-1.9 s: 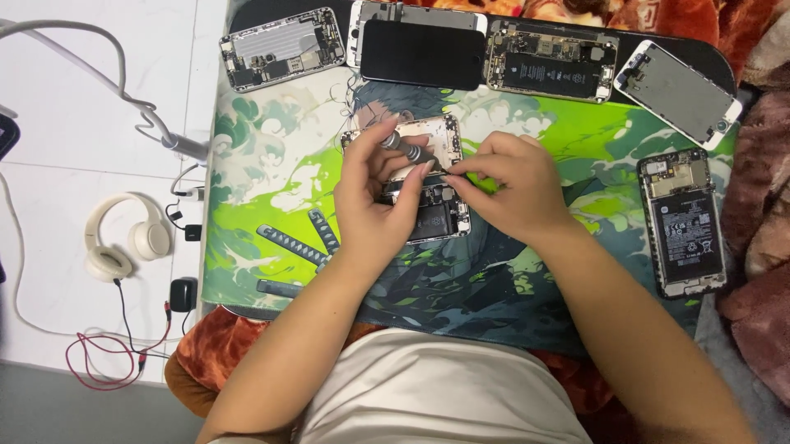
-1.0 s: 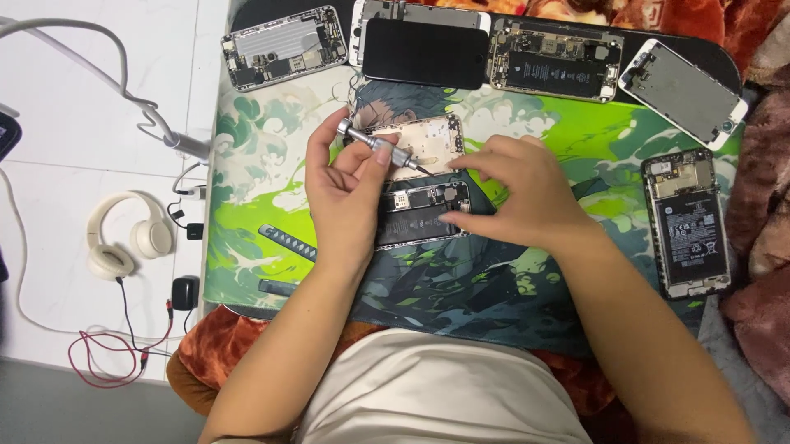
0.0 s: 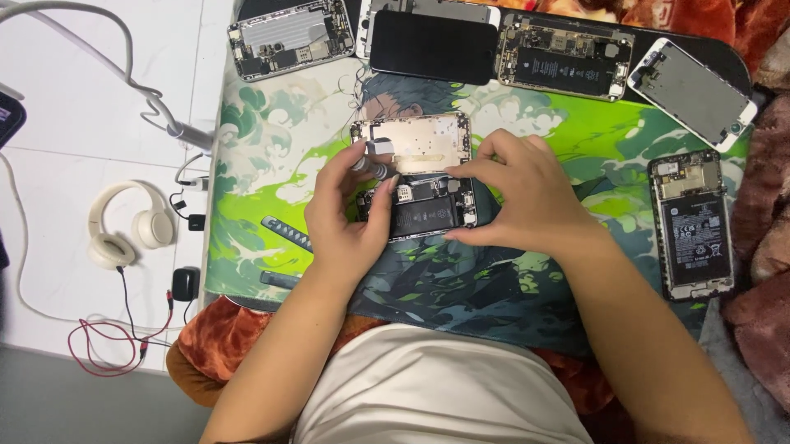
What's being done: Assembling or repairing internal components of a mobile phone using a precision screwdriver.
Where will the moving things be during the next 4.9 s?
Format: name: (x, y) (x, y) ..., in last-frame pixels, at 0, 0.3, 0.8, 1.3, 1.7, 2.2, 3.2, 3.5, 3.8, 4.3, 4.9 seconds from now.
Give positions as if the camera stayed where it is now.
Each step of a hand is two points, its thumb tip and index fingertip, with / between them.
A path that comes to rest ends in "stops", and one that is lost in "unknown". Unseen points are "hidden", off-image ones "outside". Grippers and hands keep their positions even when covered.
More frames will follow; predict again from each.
silver precision screwdriver: (375, 169) (376, 170) (401, 186) (407, 189) (404, 183) (407, 184) (395, 156) (398, 140) (397, 139) (385, 137) (401, 143)
left hand: (388, 181)/(356, 144) (386, 182)/(357, 145) (421, 182)/(412, 169) (416, 183)/(418, 177) (412, 184)/(420, 175) (415, 188)/(414, 169) (399, 168)/(390, 121) (401, 150)/(387, 108) (399, 149)/(385, 110) (389, 147)/(350, 106) (408, 155)/(384, 124)
right hand: (451, 228)/(452, 172) (452, 229)/(453, 174) (448, 229)/(453, 174) (447, 230)/(454, 174) (447, 228)/(453, 174) (448, 230)/(454, 175) (450, 230)/(454, 175) (446, 231)/(452, 173) (448, 199)/(452, 168) (439, 160)/(436, 155) (469, 151)/(462, 142)

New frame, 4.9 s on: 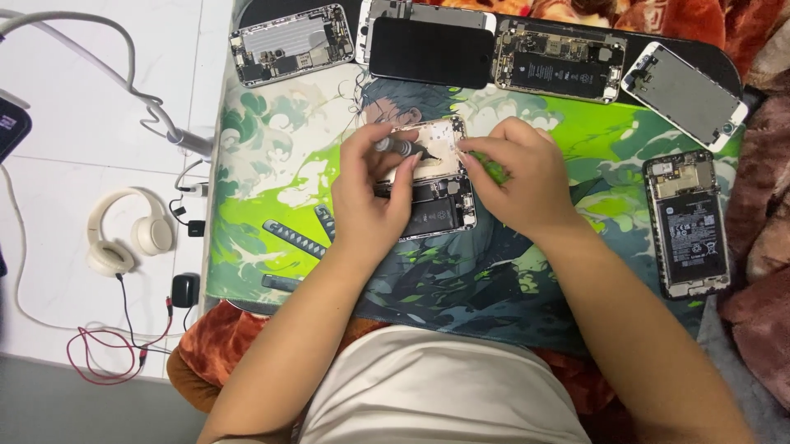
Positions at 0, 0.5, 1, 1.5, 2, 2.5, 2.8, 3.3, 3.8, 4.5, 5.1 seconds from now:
silver precision screwdriver: (401, 147) (402, 147) (407, 154) (417, 163) (422, 170) (405, 159) (383, 152) (404, 163) (395, 166) (407, 166) hidden
left hand: (408, 159)/(384, 128) (408, 159)/(388, 130) (415, 166)/(387, 135) (424, 174)/(417, 141) (429, 176)/(425, 145) (414, 172)/(391, 132) (392, 164)/(347, 125) (416, 176)/(383, 138) (407, 179)/(381, 144) (412, 180)/(404, 145) (447, 173)/(442, 171)
right hand: (467, 154)/(460, 145) (462, 157)/(458, 151) (450, 161)/(449, 162) (449, 169)/(453, 167) (451, 169)/(453, 170) (444, 182)/(447, 161) (450, 207)/(452, 164) (445, 188)/(444, 182) (453, 223)/(450, 168) (452, 228)/(450, 172) (449, 228)/(453, 174)

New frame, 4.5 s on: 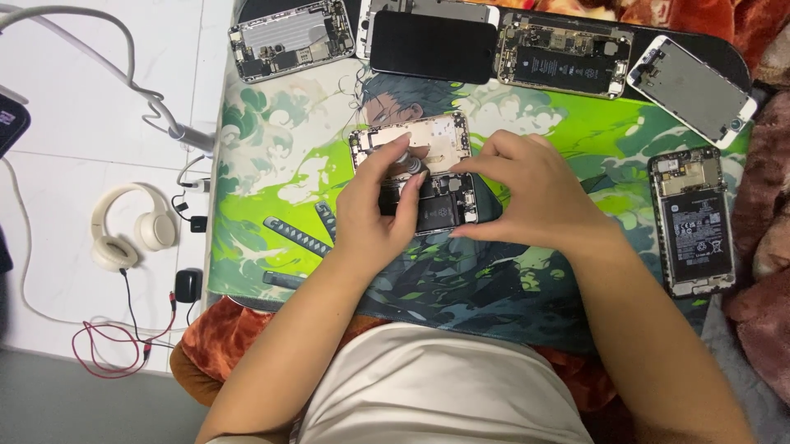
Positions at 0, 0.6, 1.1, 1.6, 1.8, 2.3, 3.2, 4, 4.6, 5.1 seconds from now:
silver precision screwdriver: (410, 163) hidden hidden hidden (430, 161) (424, 134) (435, 150) (422, 175) (424, 175) hidden
left hand: (415, 177)/(407, 142) (451, 171)/(446, 169) (435, 168)/(446, 175) (459, 177)/(452, 171) (437, 172)/(435, 137) (430, 149)/(420, 108) (438, 166)/(426, 124) (430, 192)/(416, 156) (429, 192)/(419, 158) (454, 195)/(469, 197)
right hand: (456, 226)/(454, 169) (452, 226)/(457, 172) (453, 236)/(454, 174) (454, 236)/(457, 176) (455, 238)/(454, 176) (458, 189)/(460, 166) (460, 170)/(459, 168) (453, 230)/(454, 170) stops

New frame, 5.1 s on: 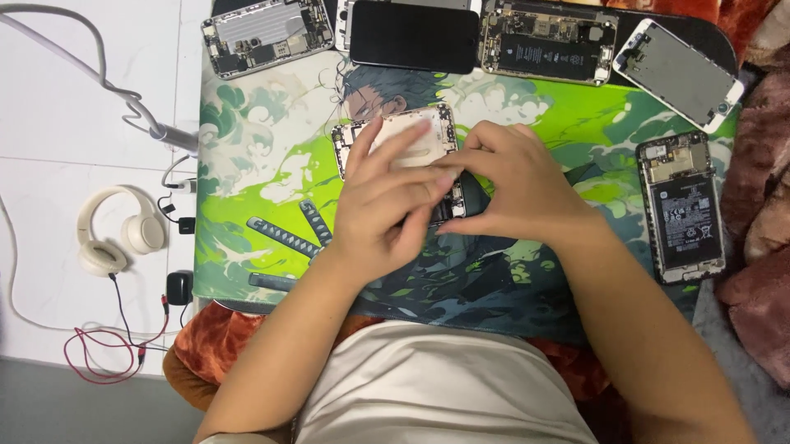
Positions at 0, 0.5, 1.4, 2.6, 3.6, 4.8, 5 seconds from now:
silver precision screwdriver: hidden hidden (382, 137) (414, 154) (410, 155) (428, 176) (430, 176)
left hand: (438, 190)/(453, 192) (452, 193)/(434, 197) (395, 152)/(378, 112) (418, 171)/(395, 126) (415, 169)/(385, 128) (435, 189)/(435, 152) (437, 189)/(438, 151)
right hand: (438, 229)/(445, 171) (441, 234)/(439, 171) (440, 228)/(440, 167) (442, 173)/(445, 169) (445, 173)/(445, 171) (466, 168)/(472, 169) (465, 167)/(471, 169)

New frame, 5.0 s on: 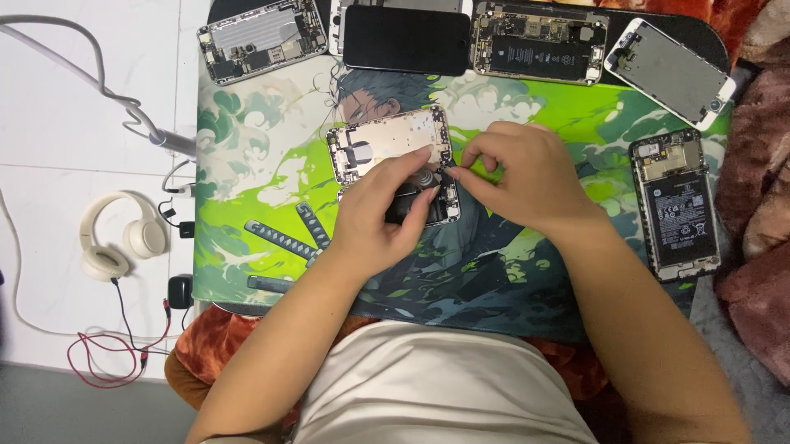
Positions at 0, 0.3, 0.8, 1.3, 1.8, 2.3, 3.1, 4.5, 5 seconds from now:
silver precision screwdriver: (422, 176) (431, 181) (434, 182) (437, 183) (366, 120) (395, 142) (402, 152) (414, 163) (403, 160)
left hand: (430, 190)/(429, 151) (438, 195)/(445, 163) (460, 209)/(462, 196) (445, 195)/(448, 152) (374, 132)/(347, 83) (411, 158)/(378, 108) (415, 169)/(397, 124) (420, 177)/(418, 140) (420, 175)/(403, 134)
right hand: (458, 167)/(465, 169) (457, 167)/(465, 169) (455, 174)/(467, 174) (457, 166)/(464, 167) (456, 169)/(466, 170) (440, 172)/(440, 155) (442, 169)/(443, 164) (453, 174)/(449, 170) (446, 174)/(444, 166)

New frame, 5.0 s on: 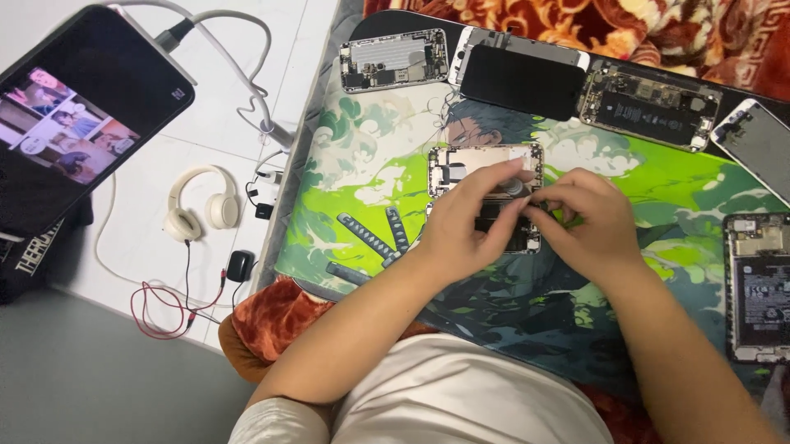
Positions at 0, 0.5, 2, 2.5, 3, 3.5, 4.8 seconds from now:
silver precision screwdriver: (512, 185) (499, 177) (503, 177) (533, 226) (538, 231) hidden (484, 157)
left hand: (522, 201)/(521, 162) (511, 191)/(485, 148) (511, 192)/(491, 150) (539, 238)/(555, 207) (542, 240)/(562, 213) (550, 255)/(556, 258) (492, 172)/(479, 126)
right hand: (532, 207)/(533, 199) (531, 199)/(533, 194) (529, 206)/(535, 194) (537, 209)/(549, 205) (538, 206)/(552, 210) (536, 207)/(557, 210) (537, 204)/(551, 208)

